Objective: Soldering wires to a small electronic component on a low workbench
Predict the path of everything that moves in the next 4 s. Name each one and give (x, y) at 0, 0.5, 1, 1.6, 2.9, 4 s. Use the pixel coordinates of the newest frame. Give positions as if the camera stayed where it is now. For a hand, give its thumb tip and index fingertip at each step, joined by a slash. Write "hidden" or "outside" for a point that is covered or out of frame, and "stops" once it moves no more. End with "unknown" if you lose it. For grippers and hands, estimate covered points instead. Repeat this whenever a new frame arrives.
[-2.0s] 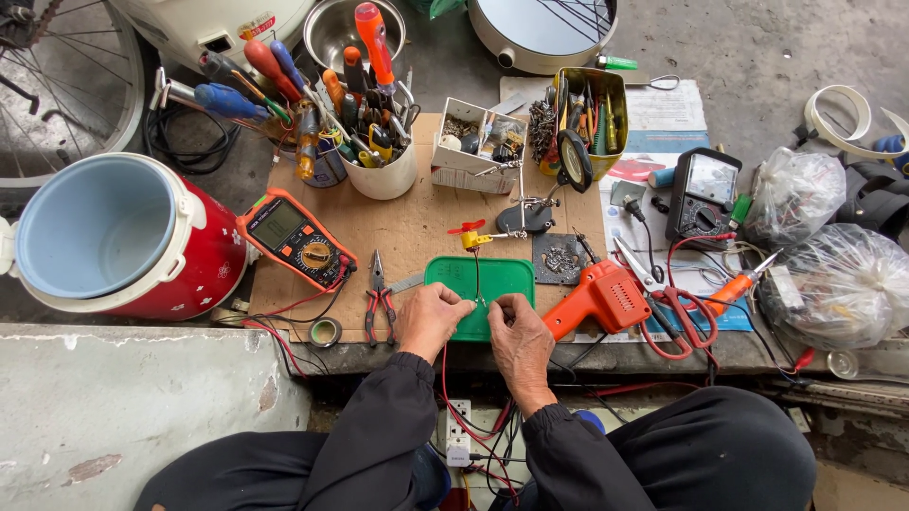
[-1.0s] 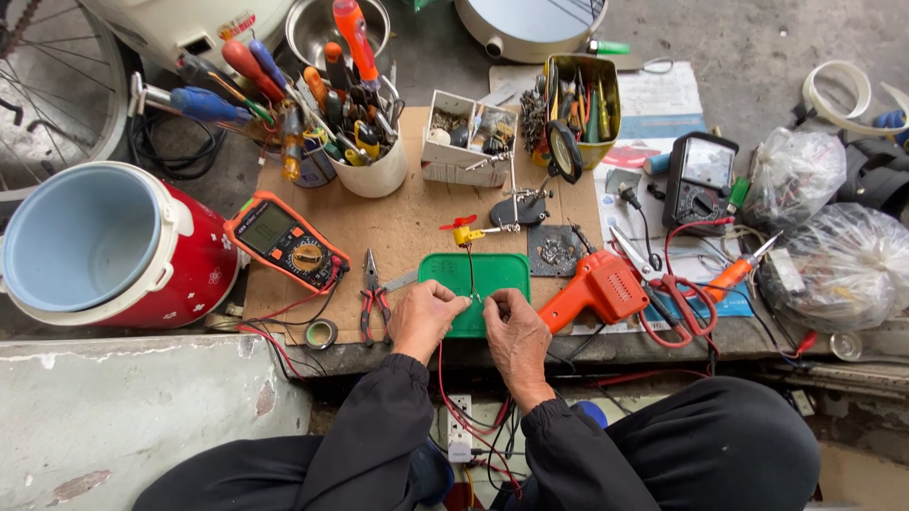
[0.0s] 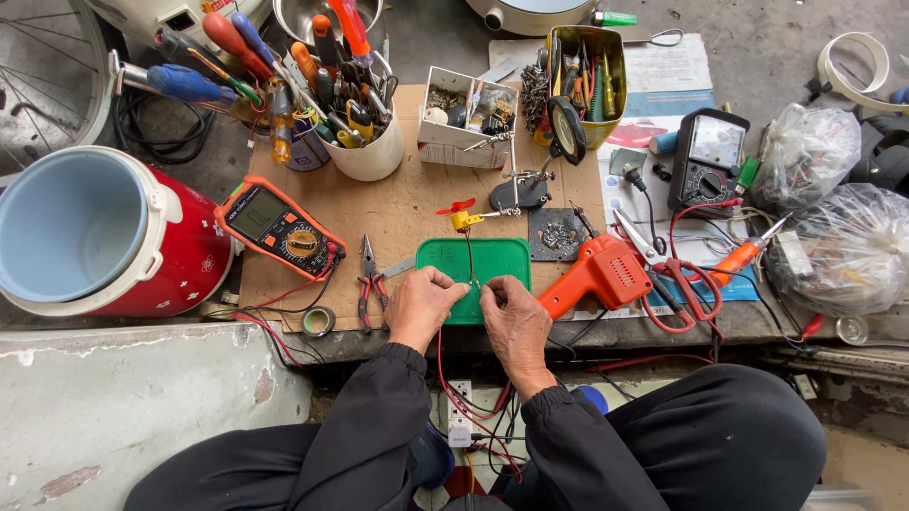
thin red wire: (440, 363) (440, 366) (429, 377) (453, 439) (503, 304) (504, 304)
thin black wire: (508, 407) (508, 409) (514, 410) (566, 416) (447, 389) (451, 393)
left hand: (462, 293)/(451, 296) (463, 293)/(450, 296) (458, 300)/(450, 298) (462, 339)/(471, 323) (458, 278)/(457, 273) (458, 281)/(455, 283)
right hand: (486, 292)/(489, 294) (487, 291)/(490, 293) (506, 300)/(503, 284) (472, 354)/(474, 340) (483, 280)/(484, 276) (487, 285)/(487, 281)

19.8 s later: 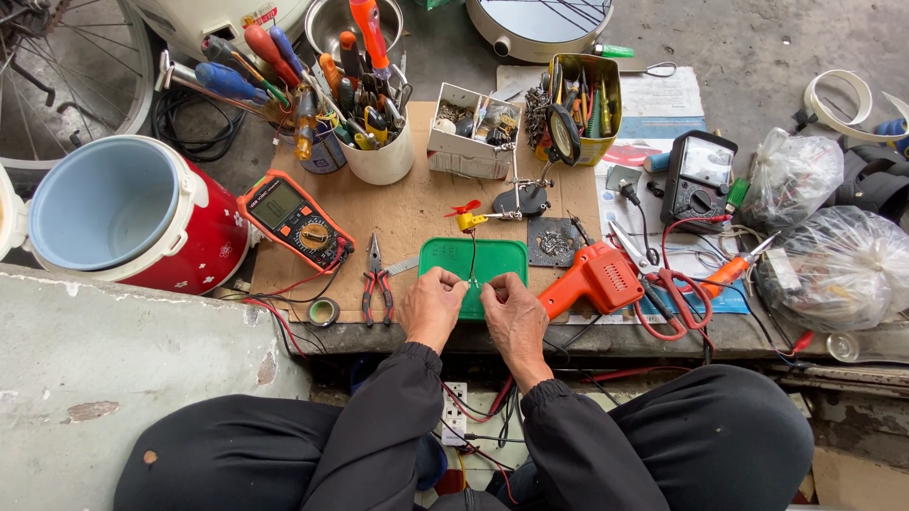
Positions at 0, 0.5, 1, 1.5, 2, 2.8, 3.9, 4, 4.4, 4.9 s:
helping-hands stand with magnifier and small motor: (520, 200) (520, 200) (520, 200) (520, 200) (520, 200) (520, 200) (527, 220) (530, 217) (532, 204) (529, 209)
thin red wire: (497, 309) (497, 309) (498, 309) (499, 310) (500, 310) (514, 355) (506, 342) stops
thin black wire: (449, 426) (449, 426) (450, 426) (450, 427) (449, 427) (398, 372) hidden hidden hidden hidden
left hand: (461, 289)/(457, 291) (461, 289)/(457, 289) (462, 289)/(459, 290) (463, 289)/(459, 291) (463, 290)/(458, 291) (413, 214)/(412, 209) (450, 217)/(448, 204) (450, 217)/(447, 205) (442, 216)/(441, 208) (455, 204)/(452, 202)
right hand: (486, 292)/(491, 293) (486, 293)/(491, 294) (487, 293)/(492, 295) (487, 293)/(493, 295) (488, 290)/(493, 292) (525, 315)/(526, 302) (513, 197)/(510, 173) (518, 194)/(512, 170) (515, 193)/(503, 172) (509, 203)/(497, 186)

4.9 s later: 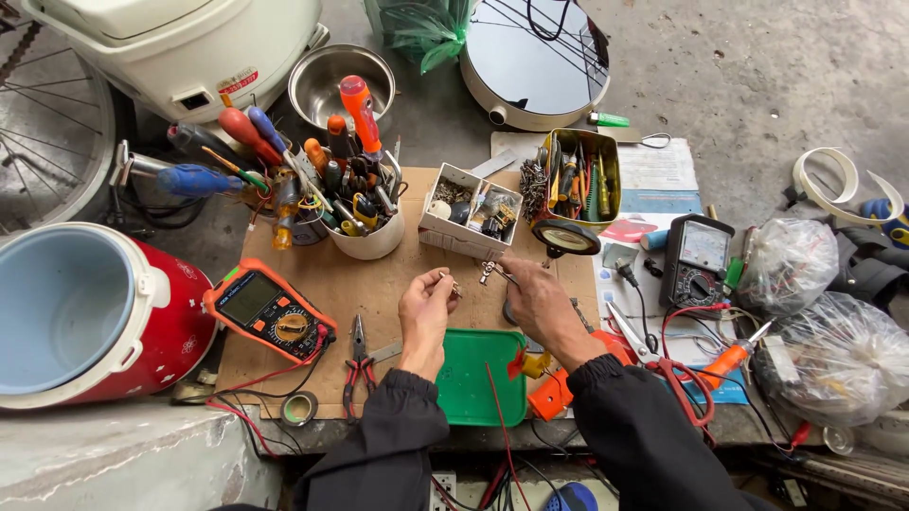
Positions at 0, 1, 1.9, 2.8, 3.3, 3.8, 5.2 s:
helping-hands stand with magnifier and small motor: (533, 288) (525, 291) (525, 291) (525, 291) (518, 279) (527, 264) (521, 267)
small metal alligator clip: (452, 285) (444, 307) (438, 307) (450, 422) (432, 408) (458, 318) (468, 290)
left hand: (452, 280)/(448, 273) (442, 304)/(437, 286) (426, 297)/(421, 295) (438, 414)/(440, 395) (418, 397)/(423, 385) (446, 315)/(449, 324) (471, 303)/(466, 290)
right hand: (511, 284)/(498, 262) (490, 291)/(495, 290) (478, 283)/(478, 287) (525, 451)/(514, 439) (497, 330)/(494, 315) (489, 291)/(483, 281) (484, 291)/(469, 288)

